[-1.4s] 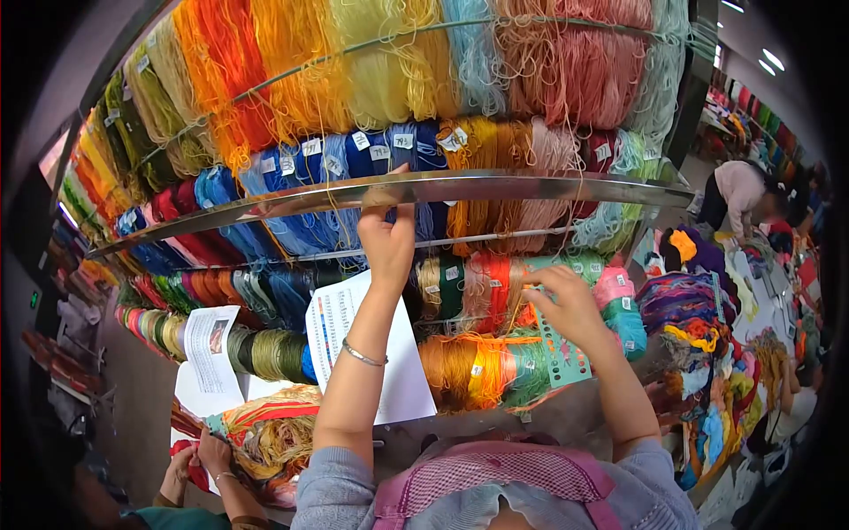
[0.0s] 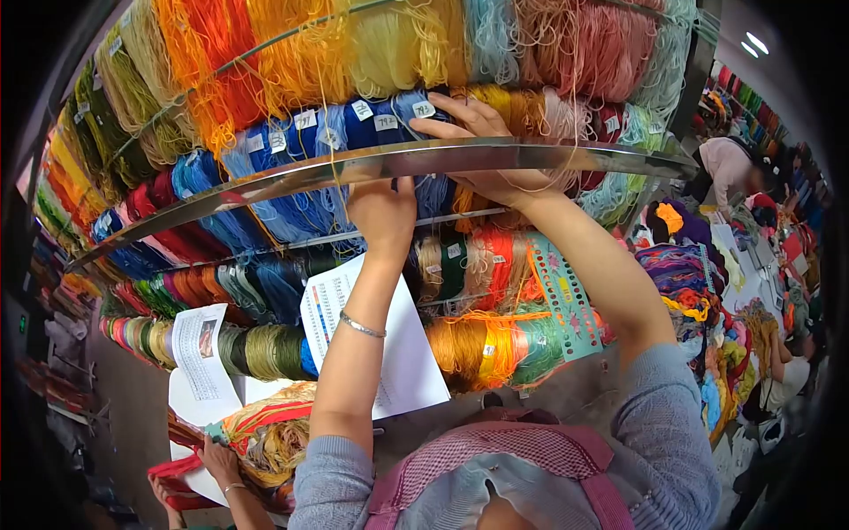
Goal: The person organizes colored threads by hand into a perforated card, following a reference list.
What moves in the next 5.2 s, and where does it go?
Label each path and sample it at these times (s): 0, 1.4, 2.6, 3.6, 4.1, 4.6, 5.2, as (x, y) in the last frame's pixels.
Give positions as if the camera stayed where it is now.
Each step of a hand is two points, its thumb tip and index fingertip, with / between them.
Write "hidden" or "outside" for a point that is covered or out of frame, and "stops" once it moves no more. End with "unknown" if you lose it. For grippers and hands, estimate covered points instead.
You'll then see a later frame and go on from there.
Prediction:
royal blue thread bunch: hidden (439, 234) (506, 319) (460, 256) stops
left hand: (405, 167)/(394, 166) (426, 229)/(441, 235) (393, 200)/(386, 203) (398, 170)/(397, 160) (393, 173)/(395, 162) (394, 173)/(400, 172) (400, 175)/(402, 174)
right hand: (439, 164)/(422, 150) (450, 251)/(442, 250) (478, 333)/(457, 332) (418, 174)/(410, 177) stops

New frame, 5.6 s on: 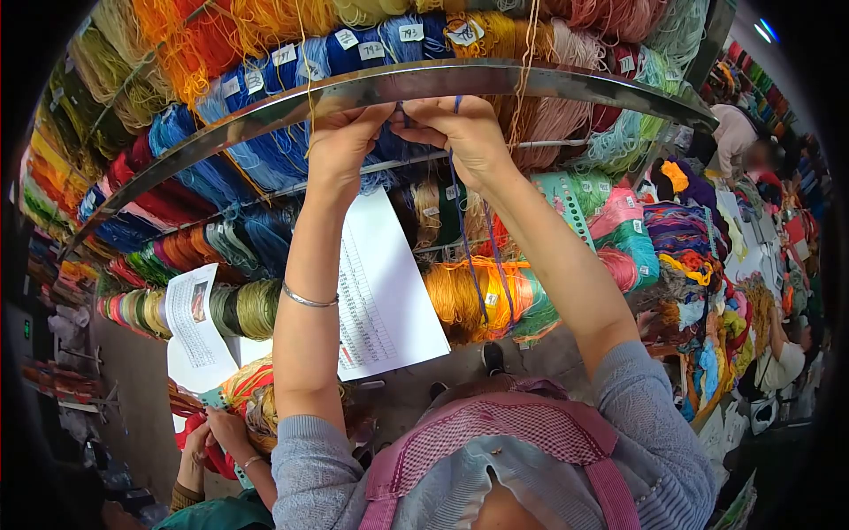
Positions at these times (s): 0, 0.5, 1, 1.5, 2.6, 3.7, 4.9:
royal blue thread bunch: (459, 195) (461, 195) (460, 196) (461, 198) (672, 422) hidden (659, 442)
left hand: (391, 106)/(391, 110) (392, 101)/(393, 102) (387, 106)/(387, 97) (371, 102)/(367, 98) (544, 246)/(539, 241) (381, 245)/(377, 248) (554, 227)/(540, 243)
right hand: (414, 105)/(403, 109) (410, 105)/(399, 111) (406, 106)/(400, 112) (425, 97)/(416, 100) (701, 414)/(702, 418) (684, 451)/(684, 449) (708, 429)/(707, 437)

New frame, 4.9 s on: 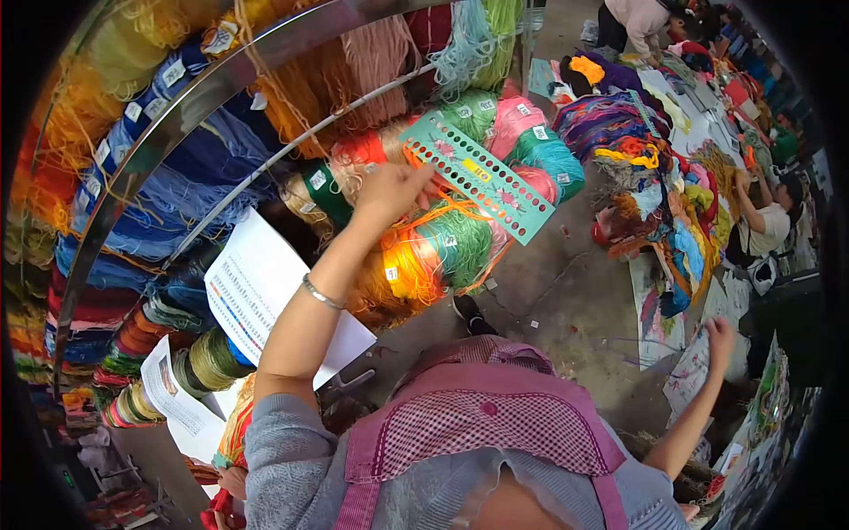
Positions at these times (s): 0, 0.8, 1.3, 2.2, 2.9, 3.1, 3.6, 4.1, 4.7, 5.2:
green perforated thread card: (478, 176) (457, 240) (412, 261) (408, 251) (400, 241) (407, 246) (401, 255) (401, 265) (394, 276) (398, 302)
royal blue thread bunch: (657, 347) (444, 200) (423, 226) (391, 230) (394, 230) (386, 240) (366, 242) (363, 246) (362, 245) (401, 250)
left hand: (432, 171)/(426, 194) (416, 236)/(413, 209) (374, 243)/(376, 234) (325, 247)/(346, 236) (375, 261)/(383, 267) (347, 270)/(355, 266) (317, 276)/(325, 269) (307, 266)/(326, 263) (311, 272)/(321, 267) (399, 262)/(402, 246)
right hand: (706, 321)/(708, 328) (431, 209)/(434, 202) (394, 256)/(386, 230) (398, 230)/(395, 219) (406, 217)/(405, 207) (415, 218)/(415, 209) (410, 228)/(411, 219) (410, 233)/(409, 227) (413, 234)/(413, 228) (400, 249)/(394, 215)

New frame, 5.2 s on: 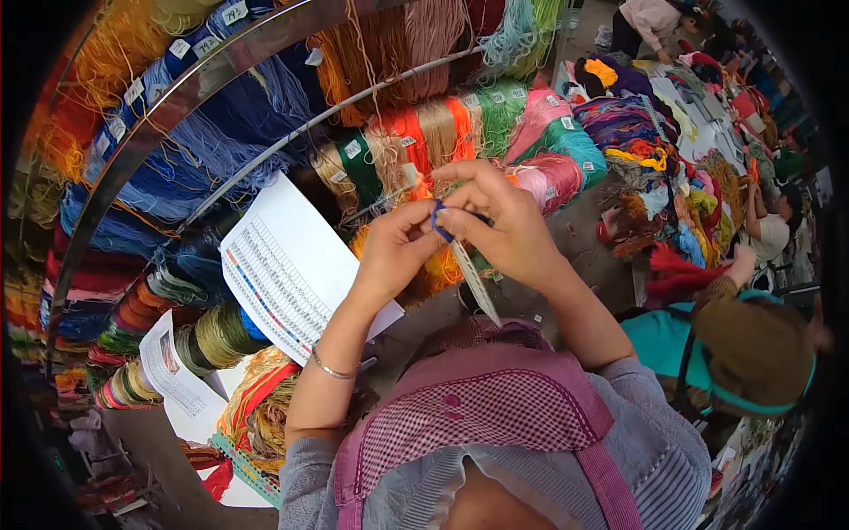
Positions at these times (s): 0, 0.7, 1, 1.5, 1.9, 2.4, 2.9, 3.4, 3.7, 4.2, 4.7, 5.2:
green perforated thread card: (462, 256) (488, 201) (471, 176) (461, 177) (444, 180) (446, 250) (446, 250) (446, 250) (446, 250) (446, 250) (452, 159) (384, 207)
royal blue thread bunch: (439, 221) (344, 227) (316, 233) (381, 265) stops
left hand: (444, 228)/(446, 214) (216, 274)/(222, 293) (176, 277)/(189, 290) (266, 100)/(260, 95) (248, 89)/(239, 94) (264, 119)/(267, 123) (222, 129)/(229, 134) (258, 98)/(261, 93) (304, 95)/(316, 93) (418, 190)/(415, 215) (443, 188)/(440, 185) (408, 198)/(416, 197)
right hand: (453, 211)/(450, 177) (487, 141)/(487, 149) (467, 123)/(464, 125) (465, 144)/(470, 126) (445, 179)/(447, 171) (349, 157)/(340, 149) (273, 55)/(285, 56) (297, 75)/(298, 86) (304, 77)/(305, 88) (677, 286)/(681, 290) (472, 178)/(468, 173) (424, 209)/(425, 188)

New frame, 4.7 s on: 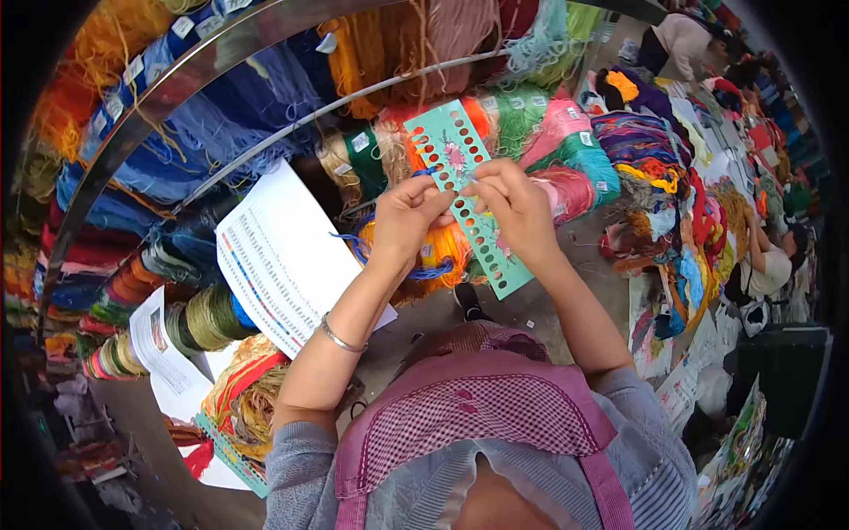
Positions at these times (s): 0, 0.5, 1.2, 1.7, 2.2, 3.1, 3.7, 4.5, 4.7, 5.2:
green perforated thread card: (471, 199) (389, 231) (369, 250) (400, 227) (439, 191) (420, 196) (424, 161) stops
thin medium blue thread bunch: hidden (461, 195) (484, 173) (369, 217) (329, 241) (327, 230) stops
left hand: (451, 194)/(448, 191) (413, 201)/(421, 200) (426, 207)/(435, 207) (250, 271)/(259, 296) (191, 312)/(187, 312) (182, 135)/(177, 141) (168, 137)/(168, 142) (174, 132)/(171, 139) (170, 138)/(168, 141) (187, 114)/(201, 105)
right hand: (482, 188)/(479, 182) (429, 214)/(433, 193) (427, 211)/(436, 176) (428, 203)/(432, 170) (442, 178)/(463, 133) (388, 206)/(389, 194) (185, 102)/(189, 94) (200, 107)/(212, 106) (205, 105)/(209, 98) (216, 106)/(212, 96)

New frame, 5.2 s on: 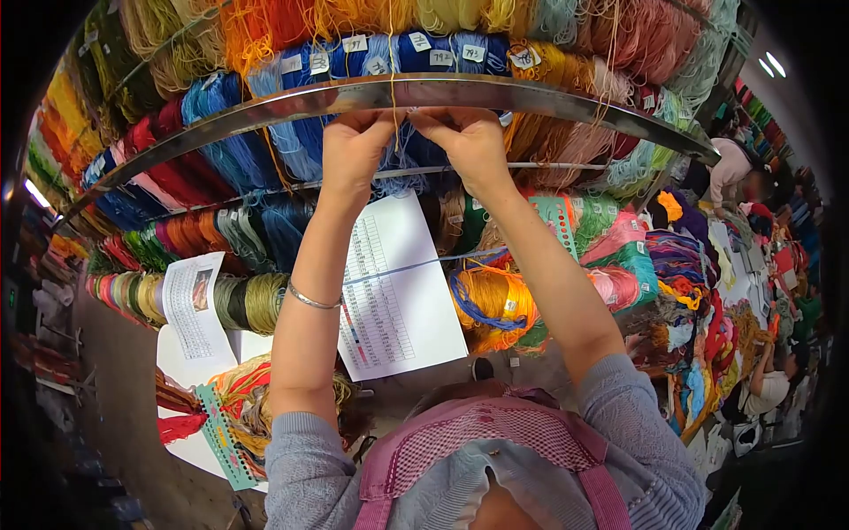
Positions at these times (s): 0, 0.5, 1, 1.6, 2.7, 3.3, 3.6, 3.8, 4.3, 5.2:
green perforated thread card: (557, 233) (557, 233) (557, 233) (570, 257) (544, 266) (551, 261) stops
light blue thread bunch: hidden hidden (643, 426) (594, 304) (557, 262) (377, 267) (394, 270) stops
left hand: (395, 114)/(403, 113) (402, 129)/(413, 128) (472, 204)/(471, 227) (544, 259)/(545, 249) (540, 258)/(533, 258) (235, 272)/(235, 287) (257, 208)/(262, 198) (325, 143)/(331, 133) (338, 116)/(336, 103) (404, 102)/(396, 93)
right hand: (417, 122)/(415, 112) (443, 120)/(438, 120) (623, 426)/(627, 431) (557, 249)/(556, 246) (539, 263)/(554, 232) (535, 258)/(551, 226) (518, 250)/(538, 207) (476, 259)/(485, 215) (390, 150)/(371, 131) (471, 165)/(467, 160)

